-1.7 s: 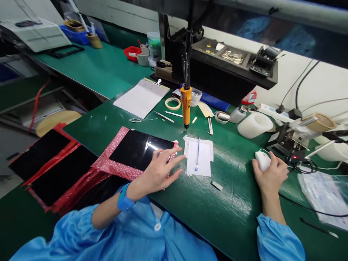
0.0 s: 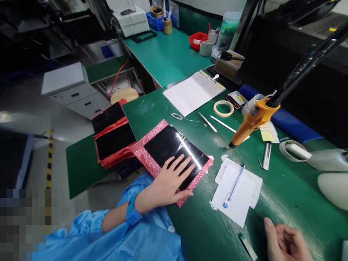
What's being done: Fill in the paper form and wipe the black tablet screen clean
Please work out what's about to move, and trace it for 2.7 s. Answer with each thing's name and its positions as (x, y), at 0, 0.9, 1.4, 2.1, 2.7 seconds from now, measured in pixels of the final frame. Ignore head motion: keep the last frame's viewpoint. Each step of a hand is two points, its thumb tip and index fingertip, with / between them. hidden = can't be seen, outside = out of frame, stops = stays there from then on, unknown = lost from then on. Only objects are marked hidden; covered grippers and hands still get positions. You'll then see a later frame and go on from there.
left hand: (194, 191)/(194, 164) (181, 210)/(174, 206) (181, 185)/(182, 175) (179, 175)/(170, 185) (220, 184)/(231, 164)
right hand: (265, 220)/(273, 231) (271, 226)/(272, 242) (214, 169)/(222, 159) (239, 178)/(242, 176) (237, 177)/(236, 174)

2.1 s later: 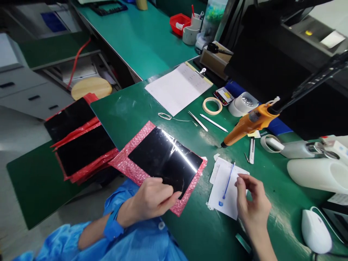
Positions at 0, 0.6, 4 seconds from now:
blue ballpoint pen: (227, 183) (228, 188) (242, 174)
left hand: (177, 188)/(167, 200) (216, 185)/(224, 163) (171, 197)/(168, 162)
right hand: (235, 179)/(235, 175) (230, 175)/(228, 171) (241, 178)/(240, 178)

